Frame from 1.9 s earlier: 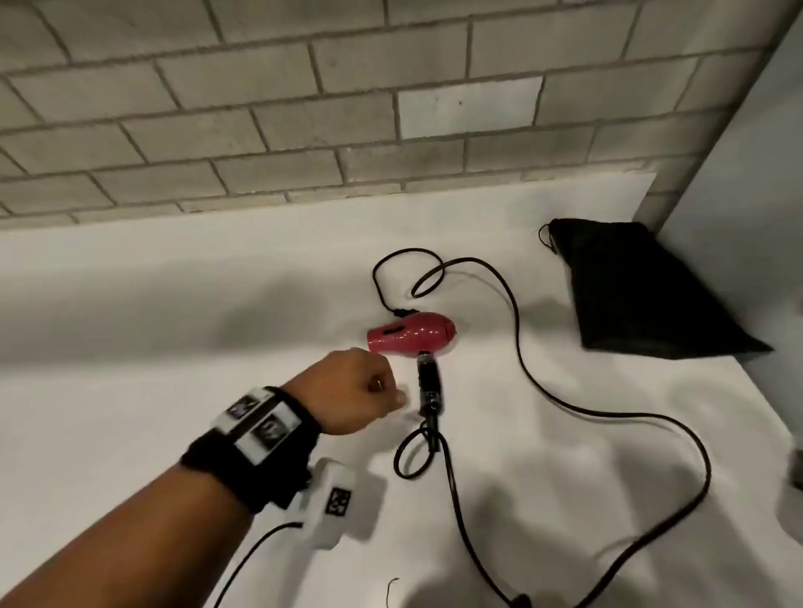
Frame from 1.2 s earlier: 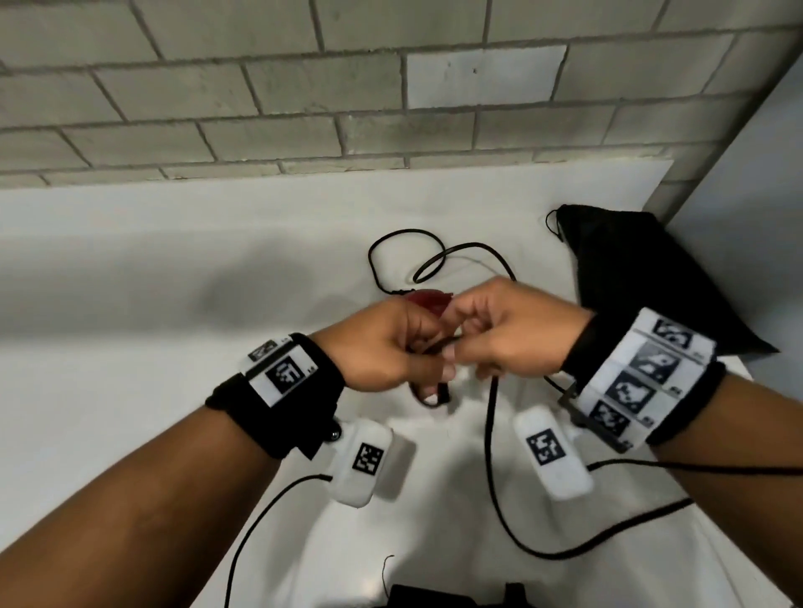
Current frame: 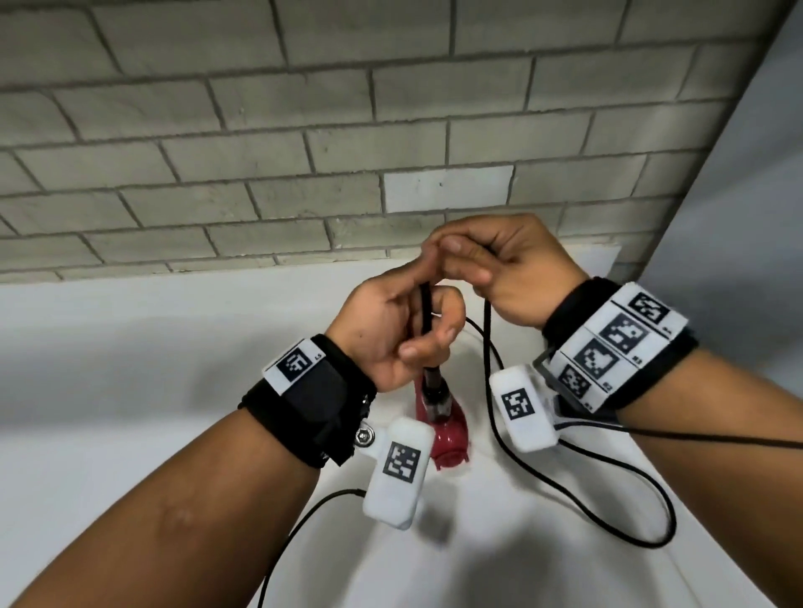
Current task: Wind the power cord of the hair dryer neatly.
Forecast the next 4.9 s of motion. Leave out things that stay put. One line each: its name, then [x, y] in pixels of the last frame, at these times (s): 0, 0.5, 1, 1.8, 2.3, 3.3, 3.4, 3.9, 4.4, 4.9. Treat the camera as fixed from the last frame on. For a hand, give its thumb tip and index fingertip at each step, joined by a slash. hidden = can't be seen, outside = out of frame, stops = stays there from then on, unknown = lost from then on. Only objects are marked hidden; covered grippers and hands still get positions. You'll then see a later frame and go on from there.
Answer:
red hair dryer with black cord: [440, 417] [414, 390] [412, 414] [438, 445] [404, 381] [375, 403] [375, 409] [436, 447] [397, 388] [395, 425]
left hand: [437, 250]/[489, 277] [389, 226]/[423, 227] [455, 269]/[483, 346] [467, 267]/[498, 351] [366, 181]/[417, 179] [438, 300]/[461, 344] [427, 311]/[465, 347] [438, 266]/[463, 346] [359, 197]/[401, 198] [439, 266]/[476, 343]
right hand: [449, 247]/[426, 254] [425, 347]/[444, 373] [452, 274]/[453, 281] [439, 237]/[461, 312] [423, 337]/[423, 345] [426, 305]/[448, 314] [423, 296]/[451, 319] [436, 240]/[436, 346] [404, 346]/[426, 364] [442, 241]/[492, 272]

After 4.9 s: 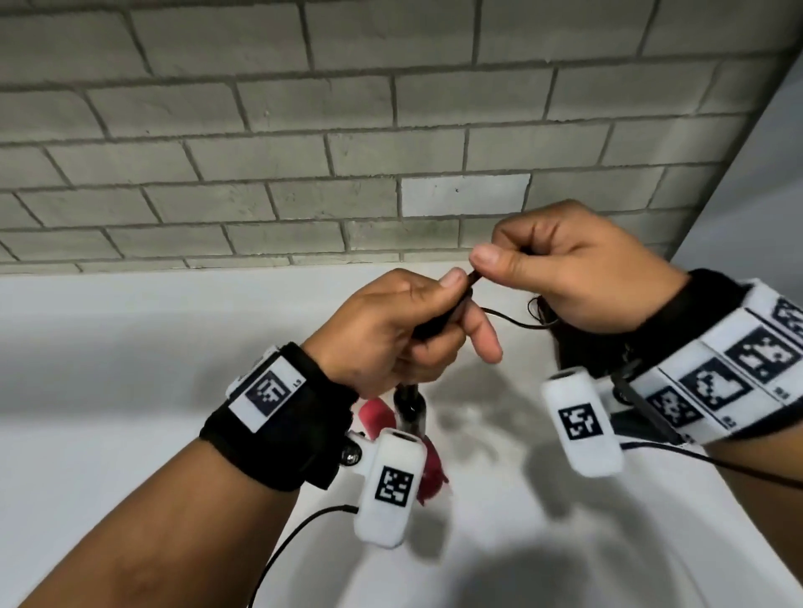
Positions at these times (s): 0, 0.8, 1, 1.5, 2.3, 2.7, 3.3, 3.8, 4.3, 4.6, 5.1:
red hair dryer with black cord: [413, 426] [439, 432] [429, 450] [434, 417] [409, 441] [423, 441] [433, 446] [421, 442] [398, 389] [396, 409] [418, 447]
left hand: [464, 271]/[497, 348] [437, 215]/[488, 290] [444, 234]/[482, 312] [393, 182]/[463, 201] [422, 233]/[462, 318] [425, 196]/[454, 312] [412, 209]/[420, 267] [407, 203]/[408, 265] [418, 220]/[435, 231] [428, 215]/[452, 334] [417, 196]/[433, 292]
right hand: [468, 247]/[516, 278] [465, 215]/[468, 294] [463, 218]/[467, 307] [431, 329]/[436, 332] [437, 224]/[461, 262] [456, 187]/[451, 303] [468, 217]/[457, 253] [469, 245]/[446, 262] [413, 326]/[426, 360] [420, 269]/[464, 287] [417, 234]/[443, 296]

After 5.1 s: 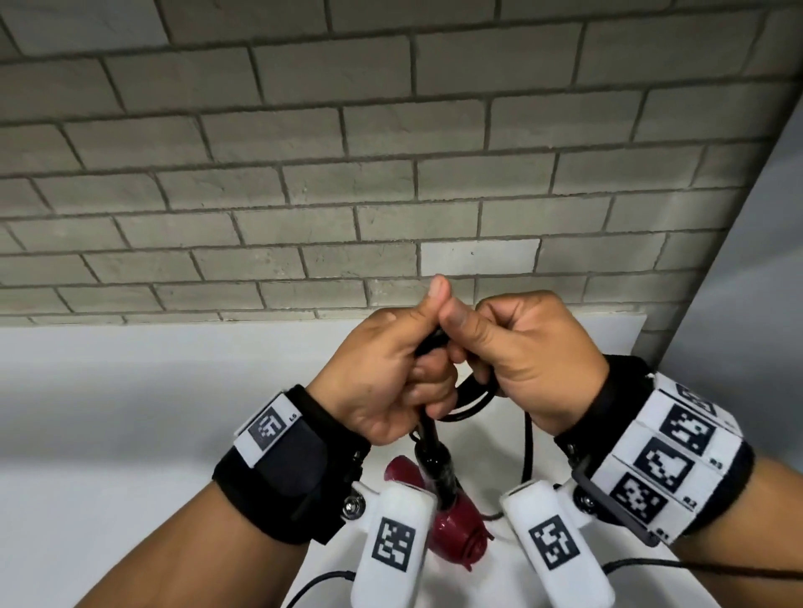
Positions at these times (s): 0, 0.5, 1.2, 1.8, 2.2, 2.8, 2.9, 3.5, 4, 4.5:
red hair dryer with black cord: [445, 501] [442, 516] [457, 513] [417, 421] [437, 454] [444, 502] [442, 502] [417, 458] [407, 443] [443, 493]
left hand: [444, 278]/[457, 357] [450, 293]/[436, 349] [439, 282]/[500, 314] [402, 252]/[447, 254] [376, 249]/[432, 246] [417, 271]/[484, 293] [419, 276]/[484, 296] [432, 268]/[451, 271] [452, 283]/[472, 367] [444, 273]/[460, 347]
right hand: [445, 311]/[465, 359] [446, 298]/[445, 348] [477, 274]/[467, 329] [439, 388]/[454, 406] [442, 390]/[449, 380] [478, 298]/[438, 275] [477, 304]/[435, 284] [441, 354]/[445, 391] [446, 294]/[475, 317] [443, 232]/[460, 337]

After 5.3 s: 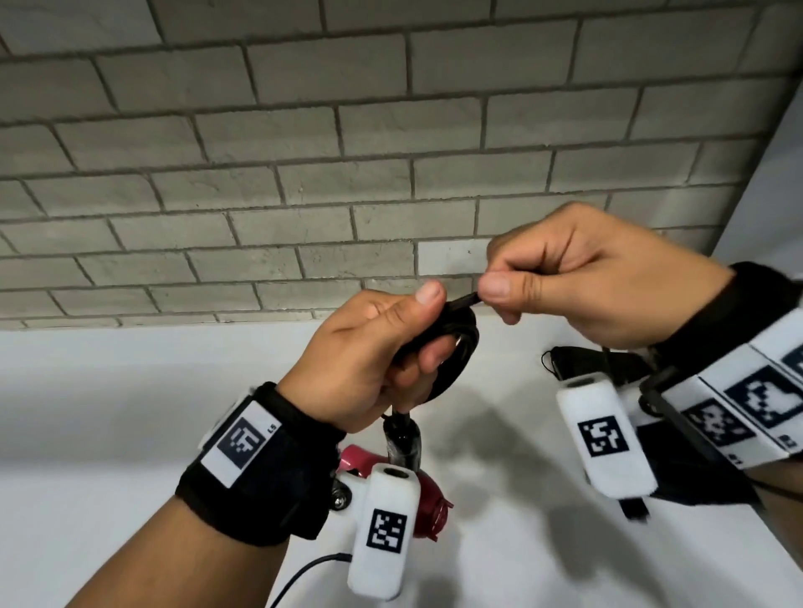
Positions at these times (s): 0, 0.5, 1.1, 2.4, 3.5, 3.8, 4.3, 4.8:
red hair dryer with black cord: [408, 465] [451, 488] [465, 487] [408, 451] [442, 485] [438, 456] [446, 487] [426, 443]
left hand: [439, 287]/[426, 368] [425, 258]/[432, 340] [403, 227]/[498, 245] [475, 293]/[485, 385] [460, 271]/[441, 304] [454, 267]/[452, 303] [462, 280]/[486, 310] [474, 284]/[494, 310]
right hand: [471, 280]/[510, 319] [467, 245]/[454, 338] [481, 264]/[452, 326] [497, 307]/[522, 348] [498, 307]/[498, 332] [491, 282]/[476, 293] [456, 329]/[476, 315] [455, 320]/[475, 302]

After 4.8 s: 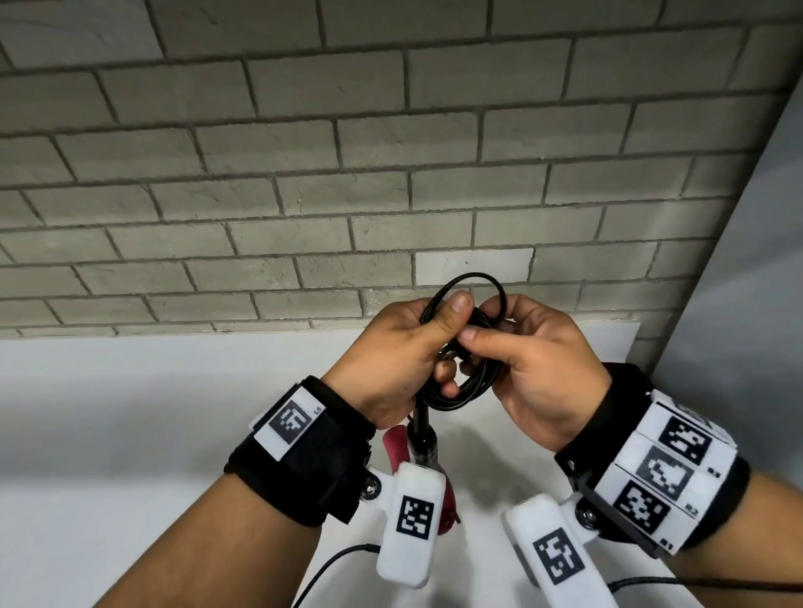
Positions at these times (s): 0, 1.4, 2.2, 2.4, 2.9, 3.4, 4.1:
red hair dryer with black cord: [422, 458] [467, 503] [460, 508] [448, 487] [472, 504] [462, 475] [481, 481]
left hand: [470, 298]/[490, 323] [467, 276]/[474, 309] [476, 316]/[480, 330] [470, 337]/[472, 335] [482, 320]/[491, 321] [485, 302]/[494, 312] [501, 293]/[498, 301]
right hand: [452, 333]/[471, 315] [474, 363]/[456, 349] [467, 356]/[470, 344] [470, 354]/[485, 346] [517, 364]/[454, 311] [500, 337]/[453, 330] [525, 349]/[483, 349]

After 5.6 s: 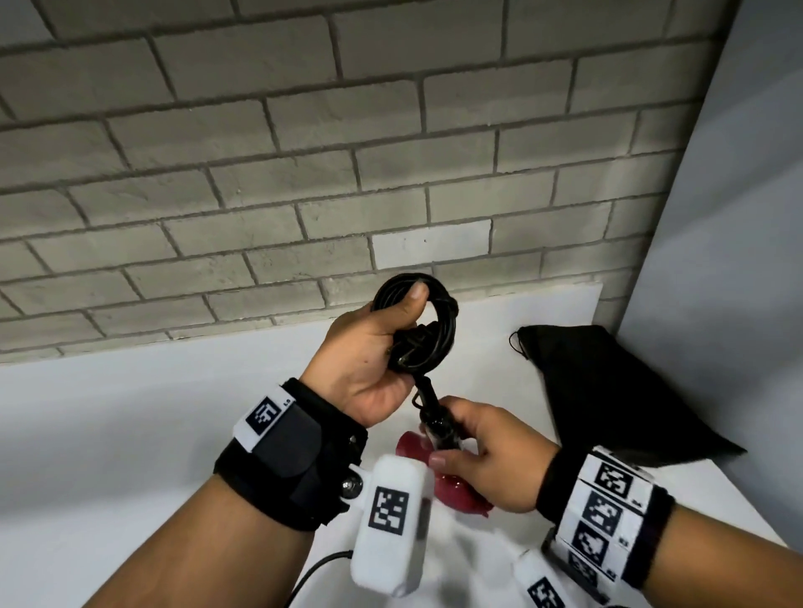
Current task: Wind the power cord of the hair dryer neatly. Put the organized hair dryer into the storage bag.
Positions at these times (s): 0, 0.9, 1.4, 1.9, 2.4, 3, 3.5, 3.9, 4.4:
red hair dryer with black cord: [443, 458] [510, 433] [505, 443] stops
black drawstring storage bag: [615, 399] [615, 399] [578, 363] [571, 383] [444, 364] [368, 345] [365, 362] [366, 373] [359, 383]
left hand: [431, 296]/[433, 299] [425, 482]/[424, 467] [363, 381]/[364, 389] [368, 389]/[366, 389] [400, 361]/[400, 361] [390, 314]/[372, 314] [376, 339]/[391, 329] [319, 356]/[331, 361] [355, 389]/[361, 321]
right hand: [431, 454]/[422, 435] [499, 496]/[465, 484] [512, 377]/[537, 377] [556, 380]/[554, 364] [483, 333]/[480, 333] [400, 301]/[387, 297] [386, 344]/[425, 323] [433, 369]/[440, 333] [414, 383]/[448, 385]

